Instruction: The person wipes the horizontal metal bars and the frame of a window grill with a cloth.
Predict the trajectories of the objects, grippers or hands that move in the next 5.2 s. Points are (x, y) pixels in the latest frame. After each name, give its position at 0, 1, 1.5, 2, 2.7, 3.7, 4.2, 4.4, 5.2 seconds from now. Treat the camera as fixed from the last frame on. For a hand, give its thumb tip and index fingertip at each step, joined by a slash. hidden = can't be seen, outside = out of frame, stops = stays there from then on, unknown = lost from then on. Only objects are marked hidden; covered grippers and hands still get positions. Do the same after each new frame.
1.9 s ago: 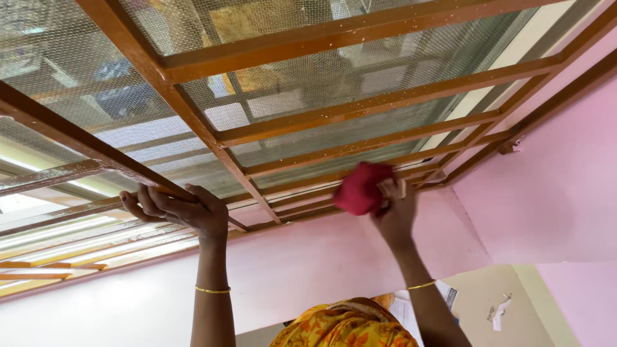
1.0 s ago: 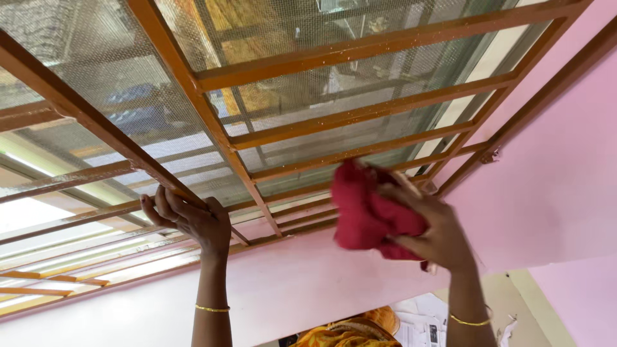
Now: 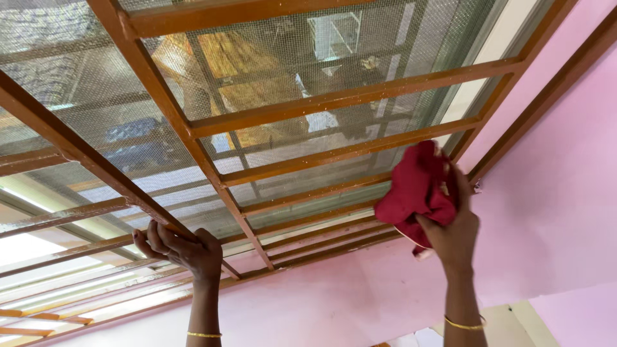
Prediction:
maroon cloth with gold trim: (417, 191) (428, 150) (210, 232) (143, 161) (499, 125) (412, 209) (371, 215) (294, 230) (293, 265)
left hand: (189, 233)/(156, 219) (191, 228)/(162, 216) (199, 222)/(166, 219) (191, 226)/(164, 220) (327, 190)/(317, 170) (340, 181)/(342, 168) (274, 209)/(269, 193) (260, 228)/(267, 206) (264, 217)/(251, 211)
right hand: (413, 212)/(457, 167) (413, 170)/(463, 134) (239, 253)/(222, 214) (175, 196)/(119, 166) (475, 159)/(531, 133) (401, 229)/(432, 210) (362, 236)/(398, 212) (287, 267)/(304, 228) (288, 293)/(293, 253)

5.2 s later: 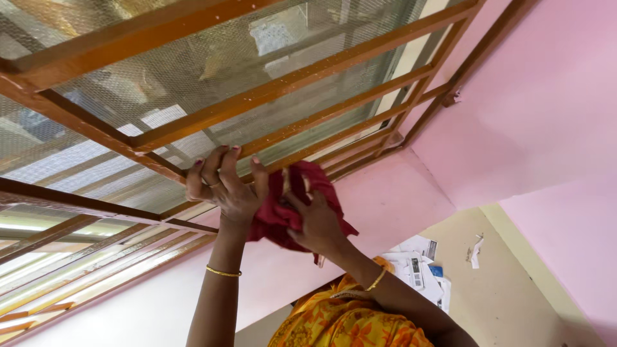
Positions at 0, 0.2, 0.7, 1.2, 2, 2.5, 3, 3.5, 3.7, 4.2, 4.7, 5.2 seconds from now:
maroon cloth with gold trim: (289, 204) (303, 192) (329, 190) (364, 178) (389, 142) (472, 127) (415, 155) (398, 170) (403, 174) (307, 203) (354, 160) (299, 200)
left hand: (252, 157)/(237, 151) (249, 159)/(237, 147) (250, 165)/(238, 156) (232, 163)/(236, 157) (231, 167)/(208, 158) (237, 163)/(192, 166) (289, 152)/(250, 139) (303, 155)/(298, 140) (305, 153)/(301, 139) (305, 167)/(288, 148) (245, 249)/(218, 232) (237, 259)/(222, 233)
right hand: (290, 232)/(288, 193) (308, 212)/(303, 169) (322, 208)/(337, 179) (365, 188)/(373, 146) (383, 164)/(408, 136) (455, 146)/(507, 117) (413, 172)/(434, 137) (406, 176)/(421, 149) (413, 184)/(427, 147) (294, 223)/(292, 194) (354, 172)/(377, 146) (305, 208)/(327, 180)

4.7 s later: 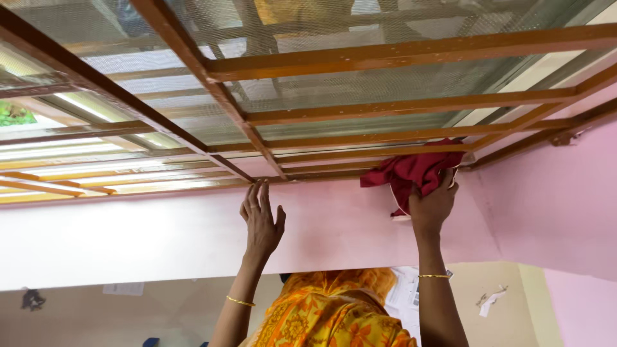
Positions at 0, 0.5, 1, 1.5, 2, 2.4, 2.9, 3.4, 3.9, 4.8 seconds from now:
maroon cloth with gold trim: (416, 172) (346, 186) (301, 199) (405, 199) (306, 240) (269, 214) (266, 224) (191, 249) (214, 237) (203, 232)
left hand: (281, 207)/(267, 182) (268, 213)/(266, 185) (283, 209)/(268, 184) (294, 215)/(270, 185) (266, 230)/(260, 205) (195, 234)/(194, 212) (250, 251)/(252, 214) (185, 282)/(171, 252) (199, 268)/(197, 237) (99, 247)/(84, 222)
right hand: (411, 183)/(446, 168) (348, 196)/(381, 180) (311, 222)/(323, 189) (411, 207)/(432, 182) (319, 245)/(318, 205) (260, 218)/(279, 222) (262, 227)/(307, 206) (191, 257)/(207, 215) (218, 239)/(245, 205) (202, 227)/(226, 217)

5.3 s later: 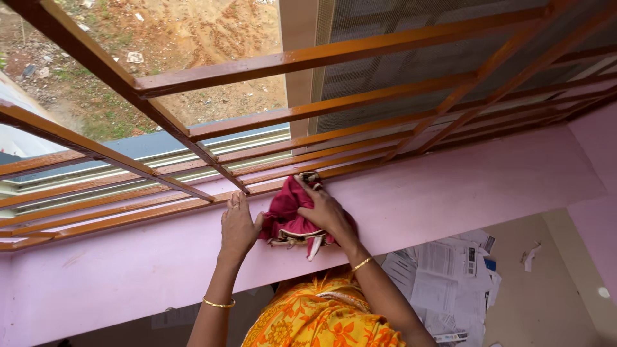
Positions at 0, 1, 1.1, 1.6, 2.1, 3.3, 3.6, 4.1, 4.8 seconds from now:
maroon cloth with gold trim: (294, 213) (224, 241) (173, 219) (158, 187) (99, 194) outside outside (152, 180) outside
left hand: (262, 217)/(239, 194) (194, 238)/(181, 207) (144, 238)/(103, 213) (153, 226)/(126, 196) (116, 220)/(67, 193) outside outside (167, 219)/(151, 192) (16, 252)/(9, 214)
right hand: (299, 211)/(299, 175) (225, 256)/(205, 212) (182, 244)/(153, 212) (179, 206)/(183, 186) (121, 231)/(112, 207) outside (5, 251)/(1, 240) (172, 210)/(176, 194) (28, 252)/(20, 215)

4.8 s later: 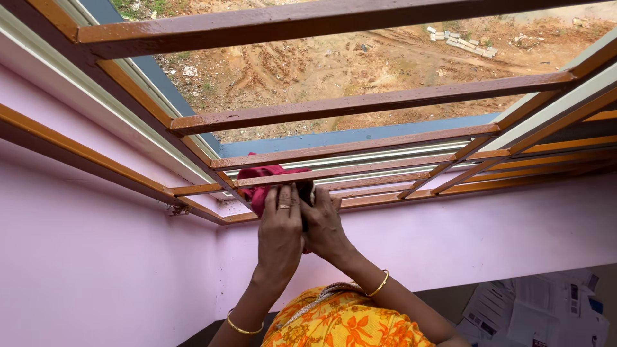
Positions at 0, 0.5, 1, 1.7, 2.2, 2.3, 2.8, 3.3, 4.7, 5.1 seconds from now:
maroon cloth with gold trim: (272, 187) (485, 188) (319, 178) (396, 168) (310, 178) (283, 180) (489, 195) (242, 171) (204, 183) (208, 197)
left hand: (290, 223)/(292, 189) (322, 192)/(331, 174) (283, 201)/(274, 172) (367, 215)/(371, 176) (238, 176)/(205, 171) (236, 177)/(208, 172) (234, 172)/(219, 154) (230, 174)/(223, 168) (212, 179)/(204, 158) (156, 241)/(142, 213)
right hand: (291, 225)/(291, 191) (466, 207)/(505, 188) (288, 210)/(297, 184) (366, 199)/(387, 169) (293, 208)/(305, 181) (272, 204)/(279, 188) (431, 209)/(491, 184) (213, 208)/(214, 189) (182, 246)/(193, 197) (198, 235)/(194, 218)

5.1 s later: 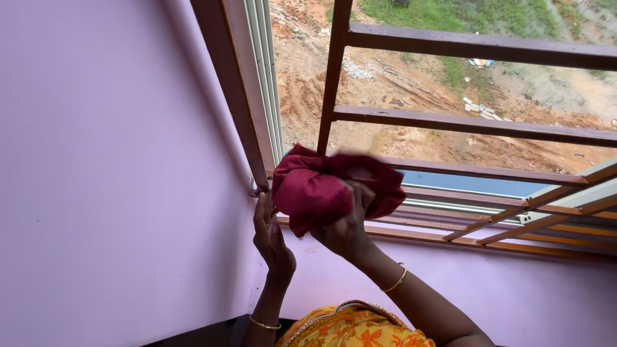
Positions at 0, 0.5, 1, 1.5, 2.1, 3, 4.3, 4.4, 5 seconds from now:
maroon cloth with gold trim: (328, 190) (298, 208) (295, 230) (340, 226) (439, 235) (454, 262) (401, 254) (417, 239) (471, 214)
left hand: (273, 220)/(260, 194) (284, 238)/(253, 214) (289, 256)/(266, 237) (348, 247)/(321, 231) (397, 241)/(402, 216) (372, 245)/(376, 226) (402, 258)/(393, 214) (411, 244)/(406, 200) (390, 196)/(389, 175)
right hand: (307, 222)/(315, 205) (291, 233)/(292, 225) (299, 252)/(289, 249) (355, 240)/(355, 239) (433, 254)/(435, 242) (445, 261)/(454, 256) (400, 292)/(390, 244) (410, 265)/(416, 219) (437, 218)/(466, 193)

